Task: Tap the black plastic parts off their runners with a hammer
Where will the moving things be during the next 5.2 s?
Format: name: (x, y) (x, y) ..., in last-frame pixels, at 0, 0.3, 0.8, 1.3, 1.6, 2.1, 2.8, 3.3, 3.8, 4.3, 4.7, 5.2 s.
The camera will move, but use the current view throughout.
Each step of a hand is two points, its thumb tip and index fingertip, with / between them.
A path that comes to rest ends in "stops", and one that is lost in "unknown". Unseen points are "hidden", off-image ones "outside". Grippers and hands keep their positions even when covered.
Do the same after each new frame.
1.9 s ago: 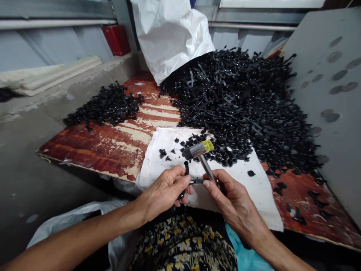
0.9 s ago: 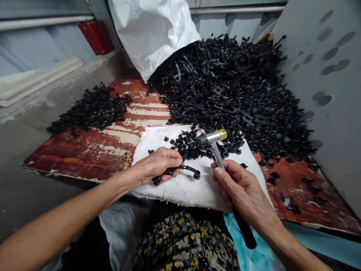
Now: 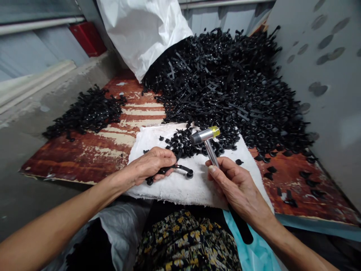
yellow-tipped hammer: (218, 170) (217, 169) (216, 169) (212, 168) (204, 172) (204, 171) (221, 173) (221, 172) (219, 174) (205, 167) (221, 166) (220, 170)
black plastic lattice piece: (171, 166) (169, 165) (170, 164) (162, 169) (159, 174) (158, 174) (166, 176) (167, 176) (171, 177) (175, 178) (175, 180) (168, 177)
left hand: (180, 162)/(172, 168) (180, 161)/(171, 165) (179, 162)/(170, 167) (174, 163)/(163, 170) (170, 168)/(158, 177) (172, 171)/(165, 174) (180, 173)/(174, 176) (181, 174)/(172, 177) (178, 173)/(172, 178) (179, 175)/(176, 182) (179, 177)/(175, 183) (177, 168)/(170, 175)
right hand: (209, 165)/(207, 171) (209, 165)/(207, 171) (209, 166)/(204, 168) (213, 171)/(203, 155) (209, 179)/(194, 161) (213, 179)/(196, 161) (221, 174)/(211, 157) (220, 175)/(210, 158) (220, 176)/(208, 158) (219, 180)/(196, 157) (222, 181)/(198, 154) (221, 173)/(208, 153)

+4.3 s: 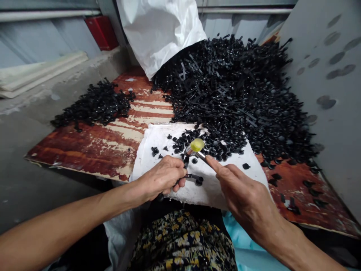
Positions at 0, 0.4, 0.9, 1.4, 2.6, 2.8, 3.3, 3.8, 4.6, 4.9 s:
yellow-tipped hammer: (214, 167) (232, 167) (229, 171) (241, 170) (238, 194) (253, 206) (236, 218) (225, 196) (237, 186) (236, 186)
black plastic lattice piece: hidden hidden hidden hidden hidden (204, 198) (198, 195) (191, 204) (181, 176) (181, 175)
left hand: (187, 173)/(183, 180) (186, 175)/(182, 180) (186, 166)/(178, 172) (179, 110)/(187, 105) (225, 197)/(244, 207) (198, 212)/(226, 208) (200, 189)/(200, 199) (204, 193)/(199, 203) (195, 162)/(188, 170) (195, 161)/(187, 169)
right hand: (227, 181)/(207, 157) (231, 182)/(210, 154) (230, 174)/(218, 154) (242, 162)/(235, 151) (244, 180)/(229, 181) (235, 196)/(238, 195) (218, 200)/(225, 209) (210, 190)/(204, 183) (230, 178)/(224, 174) (229, 179)/(223, 174)

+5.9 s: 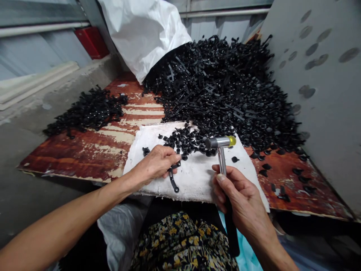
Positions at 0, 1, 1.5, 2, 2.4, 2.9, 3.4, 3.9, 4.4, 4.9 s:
yellow-tipped hammer: (224, 179) (224, 180) (221, 180) (217, 177) (215, 160) (207, 164) (214, 162) (197, 156) (200, 162) (206, 165)
black plastic lattice piece: (171, 172) (173, 174) (174, 174) (177, 176) (179, 176) (178, 176) (164, 180) (156, 177) (154, 175) (159, 169)
left hand: (181, 157)/(177, 164) (180, 157)/(177, 167) (180, 157)/(177, 166) (182, 158)/(180, 167) (184, 158)/(180, 168) (184, 160)/(179, 168) (171, 168)/(167, 176) (161, 170)/(160, 179) (161, 166)/(158, 176) (166, 161)/(162, 170)
right hand: (216, 173)/(212, 170) (215, 172)/(211, 170) (215, 173)/(207, 166) (217, 176)/(207, 155) (225, 174)/(205, 147) (226, 180)/(204, 151) (224, 176)/(204, 153) (210, 166)/(189, 148) (212, 172)/(191, 153) (215, 175)/(196, 154)

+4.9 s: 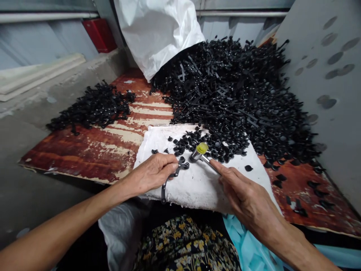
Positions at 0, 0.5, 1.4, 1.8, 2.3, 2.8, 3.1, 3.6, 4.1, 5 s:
yellow-tipped hammer: (218, 172) (217, 171) (217, 171) (217, 171) (213, 166) (226, 166) (221, 169) (218, 169) (213, 174) (224, 174)
black plastic lattice piece: (170, 174) (171, 170) (171, 170) (169, 170) (169, 171) (170, 170) (170, 170) (178, 179) (189, 177) (176, 170)
left hand: (177, 166)/(172, 175) (177, 165)/(171, 175) (178, 165)/(171, 174) (178, 165)/(169, 172) (176, 167)/(170, 171) (177, 166)/(171, 171) (177, 167)/(171, 171) (184, 173)/(179, 182) (179, 162)/(173, 156) (180, 158)/(170, 166)
right hand: (227, 183)/(208, 160) (228, 185)/(208, 160) (229, 182)/(209, 162) (229, 184)/(208, 162) (225, 180)/(204, 157) (229, 181)/(212, 152) (229, 186)/(208, 157) (209, 173)/(200, 157) (203, 173)/(202, 173) (215, 169)/(213, 175)

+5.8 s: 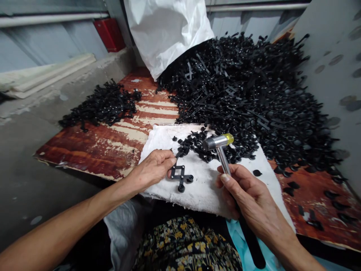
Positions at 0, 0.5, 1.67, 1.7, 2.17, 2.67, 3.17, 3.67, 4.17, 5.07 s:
yellow-tipped hammer: (228, 177) (213, 162) (215, 163) (213, 164) (210, 160) (210, 168) (211, 176) (214, 188) (223, 178) (222, 175)
black plastic lattice piece: (178, 172) (177, 172) (180, 173) (181, 174) (186, 174) (185, 174) (186, 201) (180, 198) (190, 186) (169, 180)
left hand: (181, 160)/(171, 169) (177, 160)/(171, 170) (175, 162)/(171, 174) (175, 163)/(172, 174) (180, 164)/(178, 177) (178, 164)/(177, 176) (198, 185)/(181, 193) (196, 185)/(175, 190) (189, 169)/(183, 175) (181, 170)/(172, 176)
right hand: (220, 172)/(218, 180) (219, 172)/(201, 149) (221, 172)/(206, 151) (221, 172)/(205, 151) (220, 170)/(201, 147) unknown

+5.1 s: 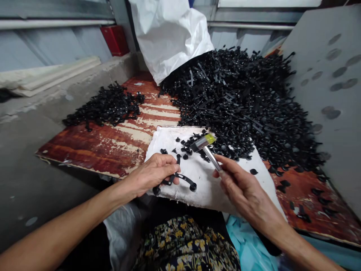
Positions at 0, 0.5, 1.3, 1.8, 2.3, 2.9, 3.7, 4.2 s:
yellow-tipped hammer: (222, 173) (228, 177) (227, 176) (218, 169) (215, 160) (210, 163) (239, 175) hidden
black plastic lattice piece: (174, 177) (174, 167) (175, 168) (181, 172) (182, 172) (182, 171) (110, 72) hidden
left hand: (185, 168)/(176, 174) (187, 163)/(180, 166) (185, 163)/(182, 167) (184, 164)/(185, 170) (185, 167)/(185, 172) (186, 167)/(185, 171) (119, 73)/(116, 78) (186, 117)/(185, 114)
right hand: (219, 173)/(209, 159) (227, 174)/(218, 163) (226, 174)/(217, 163) (222, 170)/(207, 151) (224, 173)/(205, 148) (225, 173)/(202, 151) (238, 169)/(231, 161) unknown

